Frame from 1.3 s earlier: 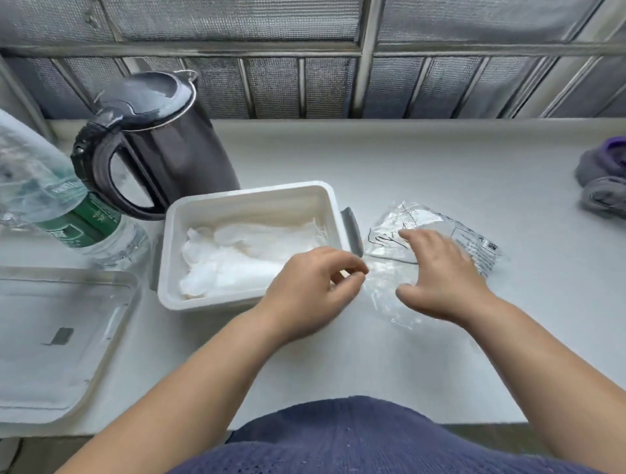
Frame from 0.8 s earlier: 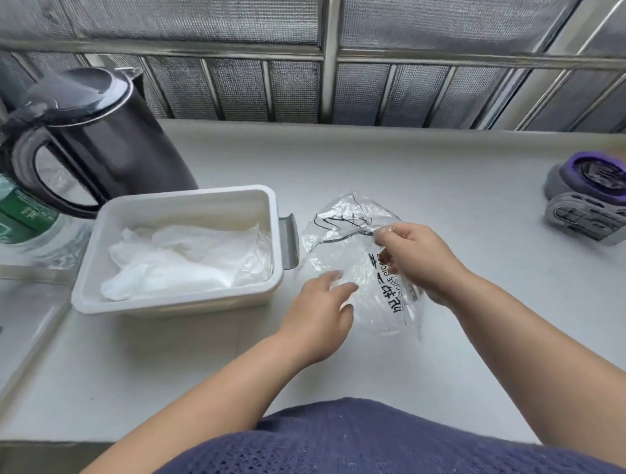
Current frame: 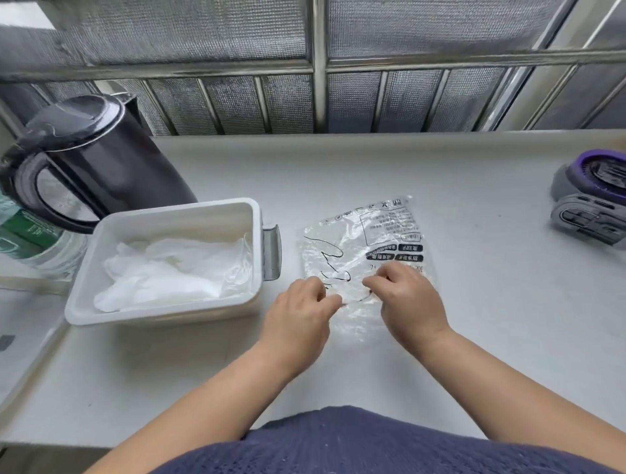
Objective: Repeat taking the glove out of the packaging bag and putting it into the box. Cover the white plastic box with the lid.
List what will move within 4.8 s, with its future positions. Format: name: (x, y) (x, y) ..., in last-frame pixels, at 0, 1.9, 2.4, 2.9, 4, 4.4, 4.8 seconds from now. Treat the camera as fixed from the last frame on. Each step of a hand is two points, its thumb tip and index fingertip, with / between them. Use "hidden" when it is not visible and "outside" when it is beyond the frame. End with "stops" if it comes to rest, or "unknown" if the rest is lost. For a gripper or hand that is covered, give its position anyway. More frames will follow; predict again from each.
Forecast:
clear printed plastic packaging bag: (364, 259) (389, 239) stops
white plastic lid with gray handle: (18, 337) outside outside outside (206, 234) (244, 241) (251, 239)
left hand: (316, 323)/(331, 310) (13, 339)/(17, 343) outside outside (69, 241)/(95, 248) (125, 226)/(128, 241) (140, 230)/(141, 218)
right hand: (392, 299)/(371, 292) (88, 289)/(103, 280) (82, 259)/(142, 236) (72, 258)/(100, 253) (279, 238)/(294, 271) (305, 244)/(328, 256) (320, 238)/(326, 257)

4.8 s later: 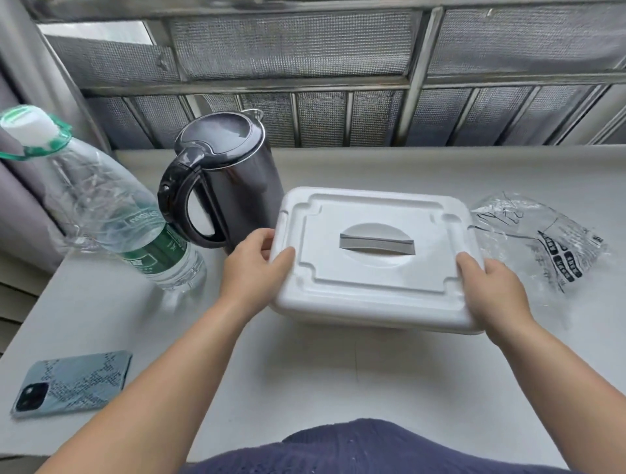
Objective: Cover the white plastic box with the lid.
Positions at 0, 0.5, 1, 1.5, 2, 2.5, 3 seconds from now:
white plastic lid with gray handle: (377, 254) (411, 253) (361, 255) (364, 255) (363, 255) (375, 245) (382, 188)
white plastic box with gray latches: (352, 324) (352, 324) (352, 324) (352, 324) (354, 322) (364, 310) (376, 250)
left hand: (291, 248)/(286, 236) (315, 255)/(319, 239) (272, 264)/(278, 243) (276, 261)/(276, 241) (281, 257)/(286, 262) (289, 249)/(294, 253) (306, 191)/(305, 204)
right hand: (461, 254)/(461, 272) (493, 247)/(490, 269) (444, 249)/(457, 244) (438, 259)/(431, 260) (435, 256)/(436, 271) (453, 235)/(449, 254) (454, 199)/(452, 209)

